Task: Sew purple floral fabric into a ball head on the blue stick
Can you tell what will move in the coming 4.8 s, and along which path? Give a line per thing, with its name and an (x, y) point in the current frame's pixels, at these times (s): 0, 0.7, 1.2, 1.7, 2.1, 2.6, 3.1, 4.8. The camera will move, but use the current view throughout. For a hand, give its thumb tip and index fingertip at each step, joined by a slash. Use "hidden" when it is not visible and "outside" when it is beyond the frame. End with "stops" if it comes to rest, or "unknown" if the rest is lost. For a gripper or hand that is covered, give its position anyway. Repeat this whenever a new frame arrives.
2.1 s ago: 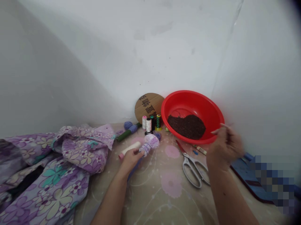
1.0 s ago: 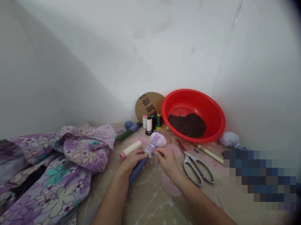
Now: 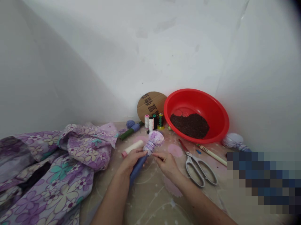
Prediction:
blue stick with purple floral fabric ball head: (144, 156) (145, 157) (145, 157) (146, 157) (145, 156) (148, 157) (151, 156) (148, 153)
sewing needle with white thread: (152, 154) (153, 155) (154, 155) (155, 154) (154, 154) (156, 154) (156, 157) (159, 147)
left hand: (148, 152)/(149, 154) (149, 152)/(149, 154) (150, 152)/(150, 155) (150, 153)/(150, 155) (150, 152)/(150, 154) (153, 154)/(153, 155) (156, 157)/(156, 158) (152, 156)/(150, 151)
right hand: (156, 158)/(151, 154) (157, 158)/(150, 156) (157, 157)/(153, 159) (157, 156)/(154, 157) (158, 156)/(155, 157) (158, 156)/(156, 156) (159, 160)/(156, 155) (162, 150)/(159, 147)

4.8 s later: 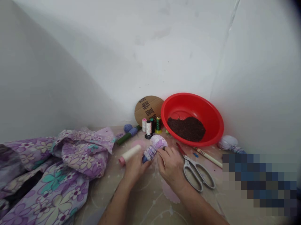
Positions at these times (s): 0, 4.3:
blue stick with purple floral fabric ball head: (145, 158) (148, 169)
sewing needle with white thread: (157, 152) (158, 159)
left hand: (150, 161)/(148, 156) (155, 174)/(152, 172)
right hand: (160, 155)/(156, 152) (160, 160)/(159, 159)

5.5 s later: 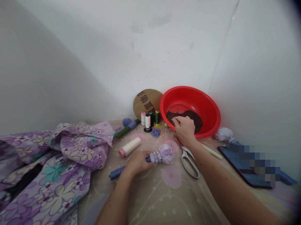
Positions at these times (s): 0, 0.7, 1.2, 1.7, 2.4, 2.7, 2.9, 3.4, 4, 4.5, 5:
sewing needle with white thread: (172, 120) (176, 121) (166, 132) (156, 150) (154, 158) stops
left hand: (154, 165)/(152, 162) (151, 158)/(149, 147) unknown
right hand: (174, 119)/(172, 121) (182, 121)/(177, 121) (168, 135)/(165, 134) (161, 153)/(156, 150) (160, 163)/(154, 159) (160, 164)/(153, 160) (160, 164)/(153, 161) (161, 164)/(153, 161) (160, 163)/(153, 160) (159, 162)/(155, 160) (159, 161)/(156, 160)

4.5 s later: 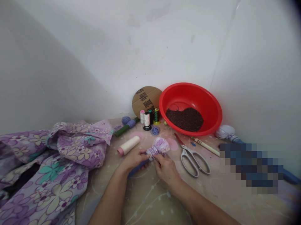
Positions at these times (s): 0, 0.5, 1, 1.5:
blue stick with purple floral fabric ball head: (144, 159) (145, 159) (147, 158) (147, 153)
left hand: (151, 156)/(151, 158) (152, 155)/(152, 159) (156, 155)/(154, 158) (154, 154)/(153, 150)

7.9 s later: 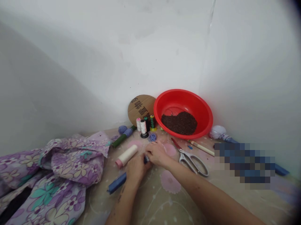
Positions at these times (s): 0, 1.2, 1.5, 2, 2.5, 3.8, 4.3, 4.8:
sewing needle with white thread: (146, 154) (153, 152) (151, 152) (162, 129) (151, 154) (163, 113) (184, 112) (159, 140)
left hand: (150, 161)/(146, 158) (151, 162)/(146, 159) (152, 162)/(146, 160) (151, 162)/(146, 159) (152, 161)/(146, 160) (152, 164)/(147, 156) (151, 163)/(145, 155) (145, 159)/(145, 155)
right hand: (148, 153)/(148, 156) (152, 154)/(149, 154) (151, 154)/(152, 155) (164, 128)/(163, 129) (151, 156)/(153, 158) (166, 111)/(165, 115) (192, 119)/(189, 111) (162, 142)/(158, 140)

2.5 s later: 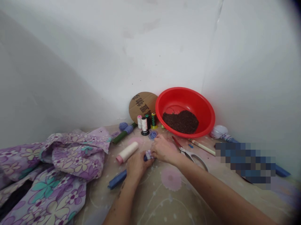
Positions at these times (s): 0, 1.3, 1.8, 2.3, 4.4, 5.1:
sewing needle with white thread: (151, 152) (167, 111) (189, 110) (161, 137) (148, 158) (150, 158)
left hand: (153, 158)/(147, 157) (152, 161)/(148, 153) (151, 160)/(146, 152) (146, 156)/(146, 152) (150, 159)/(148, 159) (151, 158)/(149, 160)
right hand: (152, 154)/(153, 155) (170, 109)/(169, 113) (198, 117)/(194, 109) (164, 140)/(160, 137) (155, 164)/(149, 159) (155, 162)/(152, 161)

